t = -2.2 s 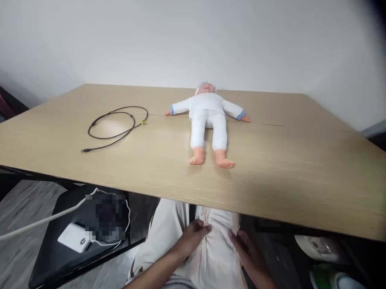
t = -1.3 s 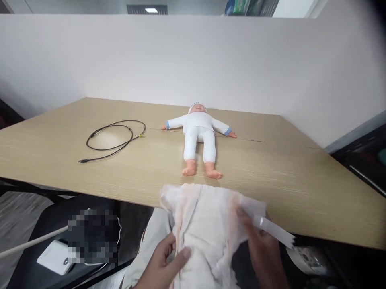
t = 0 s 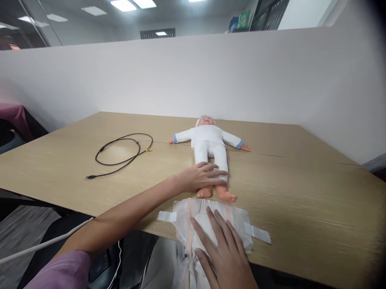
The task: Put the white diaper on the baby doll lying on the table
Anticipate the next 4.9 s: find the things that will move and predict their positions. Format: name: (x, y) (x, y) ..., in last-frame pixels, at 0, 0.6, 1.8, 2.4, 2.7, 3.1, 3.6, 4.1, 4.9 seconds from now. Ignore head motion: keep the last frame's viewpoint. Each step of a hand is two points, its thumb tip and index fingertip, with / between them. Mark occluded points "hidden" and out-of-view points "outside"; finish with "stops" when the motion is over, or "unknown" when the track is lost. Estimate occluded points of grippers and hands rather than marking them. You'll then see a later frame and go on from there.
white disposable diaper: (204, 245) (207, 229) (203, 184) (202, 176) (201, 173) (204, 171) stops
left hand: (202, 184)/(224, 183) (224, 174)/(234, 176) (217, 146)/(224, 131) (216, 144)/(223, 130) (216, 146)/(223, 131) (216, 149)/(222, 136) (218, 153)/(225, 140) (205, 179)/(213, 165) (182, 185)/(198, 178)
right hand: (201, 245)/(193, 219) (197, 238)/(192, 209) (192, 166)/(191, 158) (195, 156)/(195, 148) (205, 170)/(199, 161) (210, 177)/(203, 166) (223, 164)/(229, 154) (233, 168)/(223, 159) (235, 183)/(222, 176)

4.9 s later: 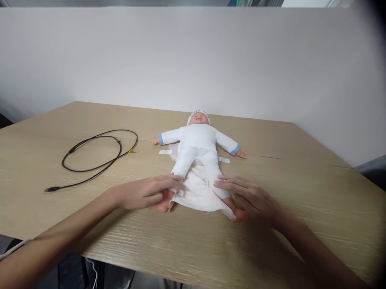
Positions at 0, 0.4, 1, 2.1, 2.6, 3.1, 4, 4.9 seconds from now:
white disposable diaper: (198, 183) (198, 187) (205, 166) (199, 164) (197, 162) (198, 162) (197, 168) (197, 169)
baby doll in white outfit: (198, 152) (197, 160) stops
left hand: (168, 201)/(187, 191) (179, 216)/(188, 201) (193, 150)/(195, 150) (191, 138)/(191, 146) (183, 148)/(183, 144) (187, 148)/(186, 145) (220, 168)/(220, 157) (222, 165)/(225, 147)
right hand: (231, 195)/(216, 187) (225, 206)/(209, 194) (223, 161)/(219, 163) (216, 148)/(212, 152) (214, 150)/(212, 150) (215, 152)/(214, 154) (225, 175)/(237, 181) (221, 151)/(220, 159)

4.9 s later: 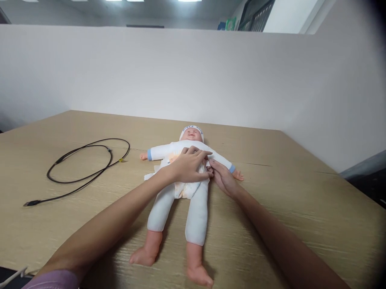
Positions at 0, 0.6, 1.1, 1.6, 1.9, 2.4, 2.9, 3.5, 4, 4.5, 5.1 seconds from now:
left hand: (210, 173)/(213, 155) (206, 170)/(212, 157) (205, 172)/(211, 158) (205, 171)/(208, 161) (205, 169)/(206, 162) (206, 168)/(206, 158) (205, 166)/(205, 161) (205, 166)/(204, 160) (205, 165)/(202, 163) (185, 153)/(187, 154) (172, 154)/(165, 160)
right hand: (209, 159)/(210, 166) (209, 161)/(212, 169) (205, 161)/(206, 167) (201, 161)/(208, 164) (201, 163)/(208, 163) (201, 161)/(206, 162) (202, 163)/(206, 163) (201, 165)/(206, 163) (201, 165)/(207, 164) (201, 163)/(205, 163) (204, 164)/(199, 159)

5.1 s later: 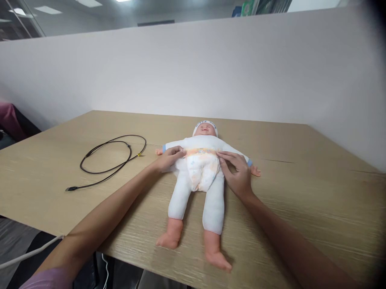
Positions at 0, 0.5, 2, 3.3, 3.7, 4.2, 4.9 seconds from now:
white disposable diaper: (200, 168) (199, 166) (203, 176) (205, 176) (203, 177) (203, 174) (206, 175)
left hand: (188, 149)/(182, 156) (187, 147)/(182, 146) (172, 163)/(173, 155) (171, 160)/(172, 153) (169, 160)/(170, 153) (177, 154)/(178, 150) (196, 147)/(196, 150)
right hand: (222, 159)/(216, 155) (221, 160)/(215, 154) (180, 162)/(176, 155) (185, 163)/(185, 170) (185, 162)/(192, 169) (198, 156)/(191, 147) (199, 155)/(191, 145)

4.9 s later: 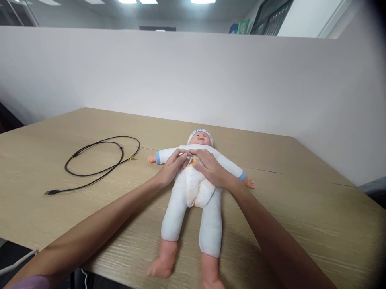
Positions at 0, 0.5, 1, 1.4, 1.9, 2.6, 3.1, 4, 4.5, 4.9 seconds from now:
left hand: (190, 154)/(189, 156) (192, 161)/(186, 154) (184, 160)/(182, 164) (184, 158)/(179, 167) (184, 156)/(180, 164) (177, 154)/(174, 153) (184, 208)/(178, 199) (185, 193)/(185, 194) (186, 196)/(184, 187) (190, 198)/(185, 186)
right hand: (192, 162)/(185, 151) (191, 159)/(185, 153) (191, 161)/(186, 151) (191, 162)/(185, 153) (191, 162)/(185, 152) (197, 158)/(190, 155) (211, 228)/(209, 231) (197, 199)/(199, 201) (199, 203)/(202, 196) (200, 205)/(202, 204)

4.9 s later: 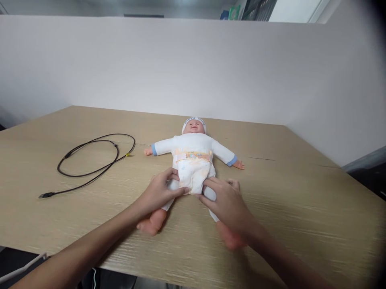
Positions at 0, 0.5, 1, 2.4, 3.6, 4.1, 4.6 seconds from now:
left hand: (189, 190)/(184, 178) (187, 189)/(183, 180) (187, 191)/(181, 182) (184, 176)/(183, 181) unknown
right hand: (199, 195)/(202, 194) (202, 198)/(200, 191) (198, 193)/(210, 183) (201, 184)/(199, 183) (197, 191)/(196, 184) (194, 198)/(194, 188) (195, 198)/(194, 185)

